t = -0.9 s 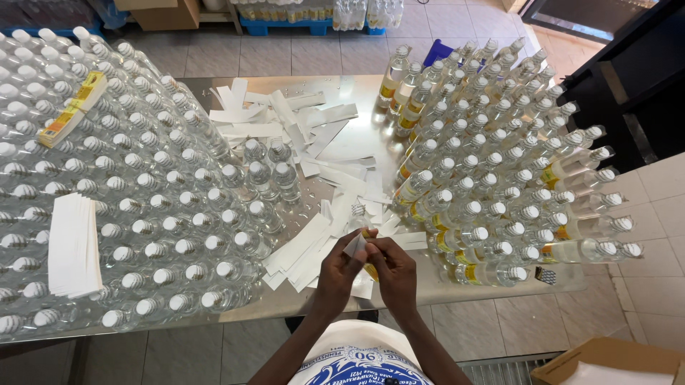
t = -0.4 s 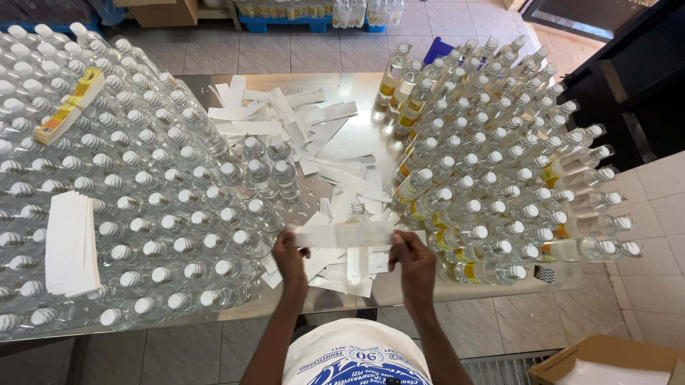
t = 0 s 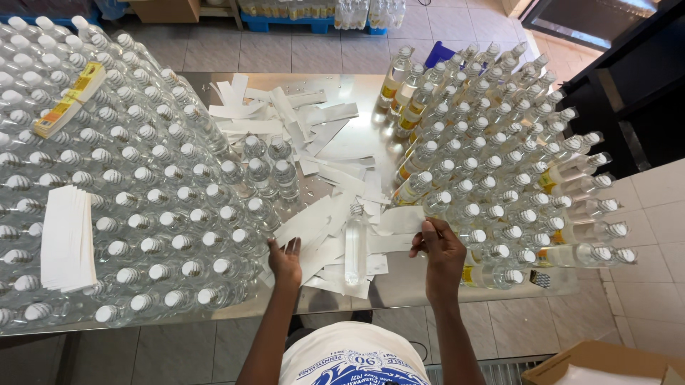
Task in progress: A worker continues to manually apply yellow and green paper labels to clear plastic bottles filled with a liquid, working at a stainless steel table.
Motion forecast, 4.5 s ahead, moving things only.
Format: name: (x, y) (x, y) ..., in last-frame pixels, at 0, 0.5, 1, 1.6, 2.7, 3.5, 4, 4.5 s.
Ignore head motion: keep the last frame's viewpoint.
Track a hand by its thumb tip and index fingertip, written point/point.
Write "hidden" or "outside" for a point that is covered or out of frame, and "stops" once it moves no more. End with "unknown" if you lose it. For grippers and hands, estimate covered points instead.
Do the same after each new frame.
clear plastic bottle with white cap: (355, 248) (355, 248) (355, 248) (355, 248) (355, 248) (355, 248) (356, 227) (354, 218)
yellow and green paper label: (400, 221) (353, 245) (341, 228) (352, 257) (354, 261) (353, 258) (351, 251) (356, 253)
left hand: (269, 240)/(276, 243) (359, 247)/(347, 239) (344, 231)/(339, 230) (352, 260)/(342, 262) (353, 261)/(343, 267) (353, 259)/(345, 264) (337, 250)/(328, 243) (360, 263)/(341, 228)
right hand: (427, 225)/(420, 220) (366, 241)/(364, 233) (366, 256)/(350, 258) (366, 261)/(370, 268) (366, 266)/(370, 274) (363, 261)/(372, 261) (361, 259)/(359, 249) (357, 267)/(363, 232)

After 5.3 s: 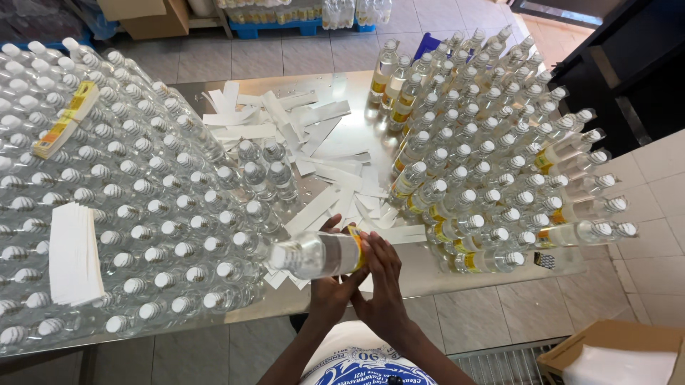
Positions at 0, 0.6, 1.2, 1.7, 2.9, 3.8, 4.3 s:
clear plastic bottle with white cap: (321, 256) (412, 272) (455, 256) (457, 251) stops
yellow and green paper label: (356, 250) (408, 286) (439, 257) (443, 252) stops
clear plastic bottle with white cap: (283, 181) (283, 181) (283, 181) (283, 181) (323, 182) (339, 240) (356, 219)
paper label with white backing: hidden hidden hidden (52, 256) (75, 252) (203, 197) (347, 234)
left hand: (369, 267)/(339, 223) (414, 291)/(409, 257) (365, 290)/(355, 254) (155, 274)/(145, 268) (78, 269)/(56, 269) (202, 242)/(183, 227) (352, 240)/(336, 217)
right hand: (346, 276)/(363, 247) (401, 293)/(418, 270) (438, 265)/(453, 272) (434, 270)/(458, 266) (302, 196)/(329, 186) (338, 228)/(354, 212) (350, 244)/(354, 224)

